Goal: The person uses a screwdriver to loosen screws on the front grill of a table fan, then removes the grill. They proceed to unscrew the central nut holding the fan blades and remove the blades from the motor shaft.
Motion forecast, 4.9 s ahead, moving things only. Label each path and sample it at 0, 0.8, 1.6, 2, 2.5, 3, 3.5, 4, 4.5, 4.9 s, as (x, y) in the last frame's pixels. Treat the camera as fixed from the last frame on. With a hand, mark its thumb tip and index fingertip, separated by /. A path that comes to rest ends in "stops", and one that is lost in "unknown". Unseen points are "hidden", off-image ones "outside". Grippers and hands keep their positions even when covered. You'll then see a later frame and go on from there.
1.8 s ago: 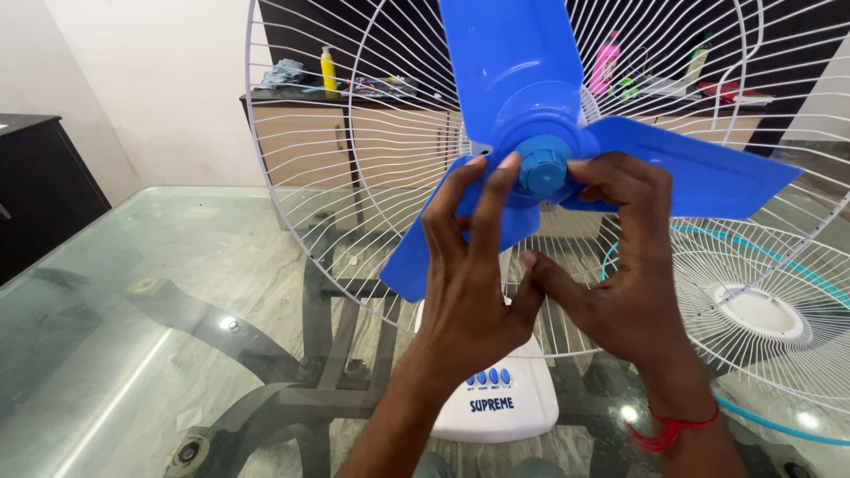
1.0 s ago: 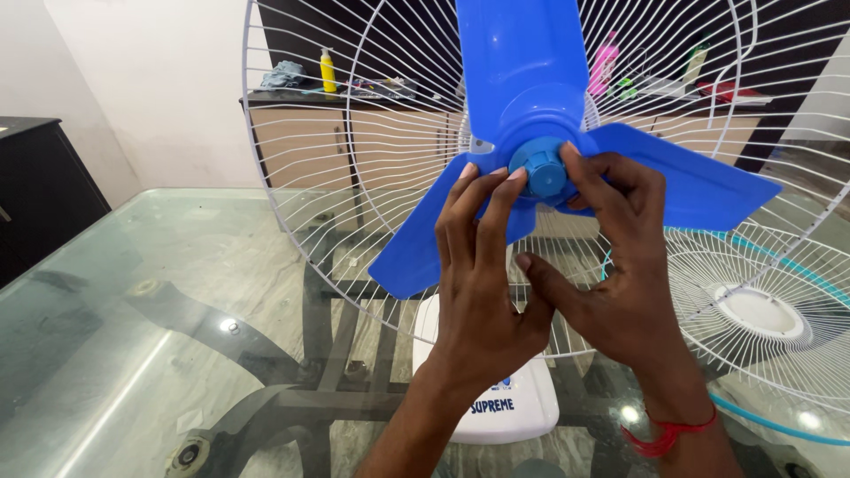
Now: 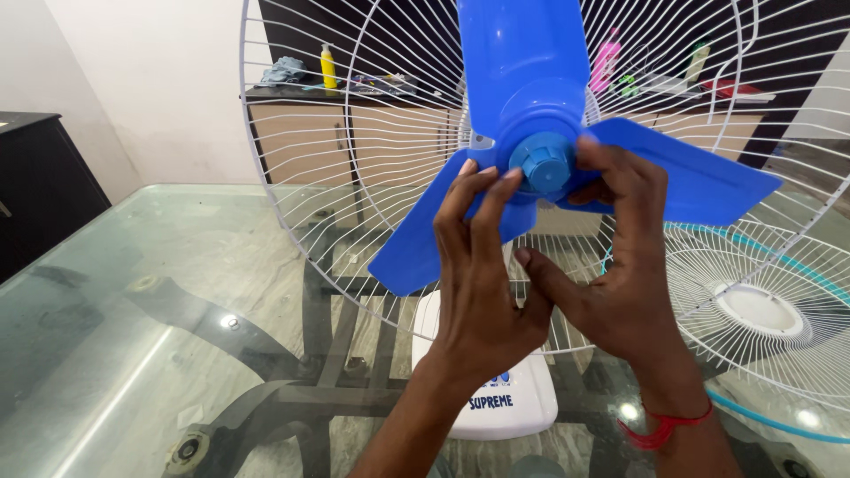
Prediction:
left hand: (533, 263)/(515, 170) (544, 259)/(522, 166) (539, 256)/(519, 174) (544, 256)/(524, 169) (549, 267)/(529, 177) (540, 252)/(500, 144) (552, 279)/(533, 192) (558, 269)/(516, 167) (561, 269)/(515, 162) (561, 272)/(522, 192)
right hand: (527, 251)/(575, 162) (534, 235)/(568, 178) (529, 251)/(585, 152) (534, 238)/(574, 174) (540, 239)/(574, 155) (531, 238)/(535, 200) (520, 250)/(569, 138) (540, 230)/(572, 184) (540, 235)/(579, 175) (540, 240)/(572, 148)

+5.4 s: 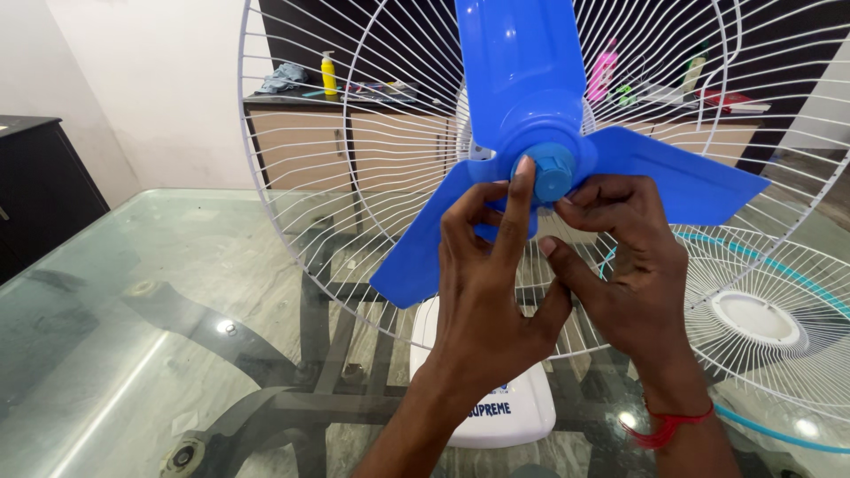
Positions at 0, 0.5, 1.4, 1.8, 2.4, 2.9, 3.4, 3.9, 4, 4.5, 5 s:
left hand: (559, 278)/(519, 170) (554, 285)/(533, 206) (547, 269)/(526, 192) (556, 275)/(524, 186) (547, 273)/(518, 193) (551, 281)/(521, 176) (540, 264)/(519, 185) (543, 273)/(513, 163) (541, 270)/(512, 156) (534, 250)/(513, 156) (555, 265)/(517, 152)
right hand: (544, 244)/(565, 218) (534, 261)/(570, 162) (539, 255)/(595, 163) (543, 249)/(575, 175) (533, 254)/(592, 163) (543, 244)/(572, 193) (534, 252)/(596, 167) (540, 240)/(566, 195) (542, 238)/(566, 196) (526, 244)/(576, 127) (559, 218)/(573, 174)

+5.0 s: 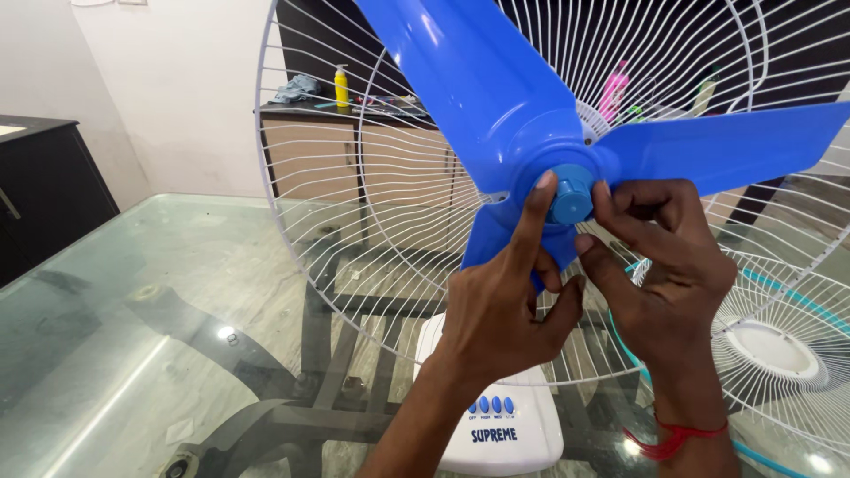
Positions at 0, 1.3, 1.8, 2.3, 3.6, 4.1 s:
left hand: (571, 285)/(538, 172) (528, 232)/(504, 182) (516, 234)/(505, 175) (514, 231)/(517, 175) (533, 257)/(551, 199) (531, 275)/(570, 196)
right hand: (577, 238)/(592, 195) (566, 203)/(613, 200) (552, 247)/(582, 186) (557, 218)/(614, 199) (577, 250)/(599, 230) (584, 251)/(598, 213)

